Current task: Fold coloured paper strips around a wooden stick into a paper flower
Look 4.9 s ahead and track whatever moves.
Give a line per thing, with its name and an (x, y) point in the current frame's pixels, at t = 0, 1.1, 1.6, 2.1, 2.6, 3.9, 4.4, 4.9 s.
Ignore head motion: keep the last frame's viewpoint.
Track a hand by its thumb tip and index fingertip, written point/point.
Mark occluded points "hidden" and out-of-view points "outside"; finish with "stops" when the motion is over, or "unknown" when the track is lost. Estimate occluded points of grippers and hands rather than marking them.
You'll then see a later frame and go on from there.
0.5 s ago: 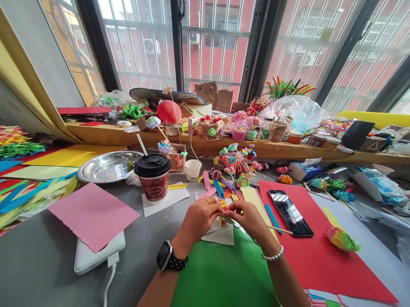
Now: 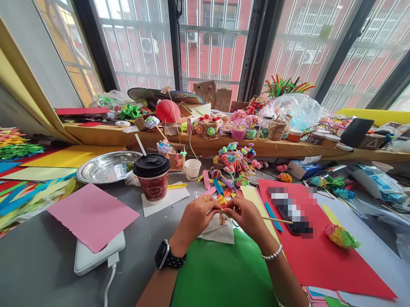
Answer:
thin wooden stick: (258, 217) (242, 209) (242, 208) (246, 210) (247, 209) (252, 212) stops
left hand: (218, 209)/(221, 210) (209, 191)/(217, 194) (212, 194)/(220, 192) (211, 193)/(217, 191) (213, 194)/(219, 193) (217, 206)/(219, 206) stops

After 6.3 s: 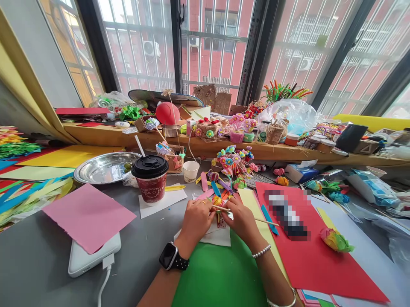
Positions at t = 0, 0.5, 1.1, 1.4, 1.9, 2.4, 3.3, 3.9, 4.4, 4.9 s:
left hand: (214, 210)/(214, 210) (214, 209)/(214, 208) (215, 210)/(214, 210) (215, 210)/(214, 208) (215, 209)/(214, 212) (215, 209)/(214, 212) (214, 211)/(210, 208) (214, 212)/(211, 201) (216, 208)/(216, 195) (220, 212)/(220, 193)
right hand: (224, 211)/(223, 212) (224, 210)/(225, 213) (223, 211)/(223, 213) (222, 210)/(223, 213) (223, 211)/(223, 214) (222, 210)/(223, 214) (222, 210)/(224, 212) (223, 211)/(223, 204) (224, 206)/(226, 199) (229, 211)/(231, 194)

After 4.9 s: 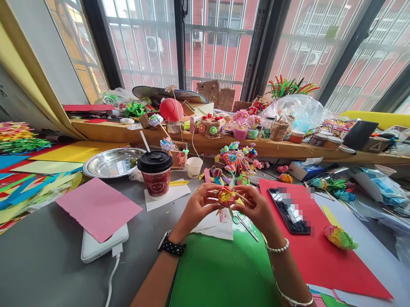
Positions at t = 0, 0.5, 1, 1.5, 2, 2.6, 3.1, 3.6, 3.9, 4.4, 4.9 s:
pink, yellow and green paper flower: (225, 197) (227, 202) (224, 204) (223, 200) (217, 192) (226, 199) (225, 197) (226, 201) (226, 201) (228, 215) (228, 221)
thin wooden stick: (254, 213) (252, 218) (251, 218) (252, 212) (245, 209) (248, 210) (246, 209) (246, 211) (250, 209) stops
left hand: (224, 206)/(224, 189) (225, 213)/(227, 190) (223, 214)/(225, 196) (223, 208)/(224, 192) (218, 193)/(216, 185) (224, 201)/(227, 197) (223, 201)/(225, 197) (224, 201)/(227, 199) (221, 202)/(225, 202) (224, 206)/(226, 207) (229, 212)/(227, 208)
right hand: (232, 206)/(234, 190) (231, 212)/(229, 194) (228, 210)/(227, 202) (228, 205)/(227, 196) (224, 207)/(216, 204) (232, 199)/(227, 197) (233, 198)/(227, 198) (230, 198)/(224, 196) (229, 208)/(224, 199) (232, 206)/(227, 203) (229, 206)/(231, 209)

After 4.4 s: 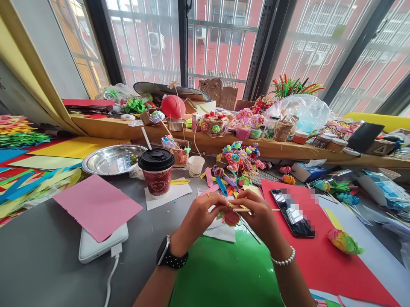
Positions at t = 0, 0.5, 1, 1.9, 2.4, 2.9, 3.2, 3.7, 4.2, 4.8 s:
pink, yellow and green paper flower: (231, 216) (230, 222) (230, 232) (229, 229) stops
left hand: (227, 207)/(229, 208) (233, 213)/(230, 208) (232, 219)/(228, 213) (230, 216)/(226, 210) (230, 216)/(225, 209) (230, 215)/(226, 211) (230, 215)/(225, 210) (229, 214)/(227, 212) stops
right hand: (235, 207)/(230, 204) (231, 207)/(233, 210) (232, 215)/(234, 217) (230, 214)/(232, 213) (229, 213)/(232, 212) (230, 213)/(232, 211) (230, 213)/(232, 211) (231, 213)/(231, 214) (231, 211)/(232, 212) (232, 211)/(230, 210)

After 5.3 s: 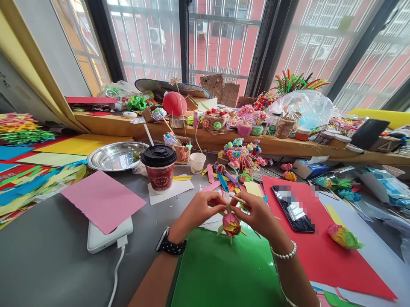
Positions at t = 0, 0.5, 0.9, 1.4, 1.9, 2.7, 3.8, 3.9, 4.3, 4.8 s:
pink, yellow and green paper flower: (231, 223) (232, 218) (232, 214) (232, 214) (230, 203) (229, 206) (229, 206) (229, 206) (228, 211) (229, 210)
left hand: (228, 207)/(228, 208) (226, 205)/(225, 208) (229, 204)/(227, 204) (231, 204)/(227, 198) (236, 206)/(236, 198) (238, 210)/(238, 201) (238, 210)/(238, 201) (238, 210)/(237, 200) (221, 190)/(226, 194) (228, 197)/(225, 198)
right hand: (232, 207)/(232, 207) (232, 204)/(231, 205) (232, 203)/(230, 200) (233, 204)/(233, 206) (240, 196)/(239, 190) (238, 199)/(233, 192) (237, 200)/(230, 196) (237, 200)/(230, 195) (237, 202)/(231, 200) (236, 202)/(231, 199)

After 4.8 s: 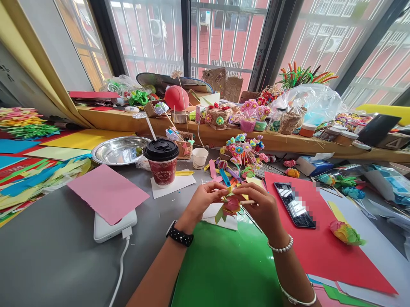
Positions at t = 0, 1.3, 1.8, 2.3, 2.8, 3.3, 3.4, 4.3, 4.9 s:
pink, yellow and green paper flower: (231, 205) (228, 204) (227, 203) (227, 202) (228, 203) (226, 203) (226, 203) (233, 184) (235, 186)
thin wooden stick: (256, 202) (258, 203) (257, 204) (259, 204) (259, 204) (256, 205) (257, 205) (260, 194) (258, 192)
right hand: (237, 196)/(233, 194) (235, 199)/(232, 198) (235, 198)/(232, 195) (235, 199)/(231, 198) (235, 199)/(230, 198) (234, 199)/(229, 198) (234, 199)/(229, 198) (241, 189)/(240, 192) (243, 186)/(243, 194)

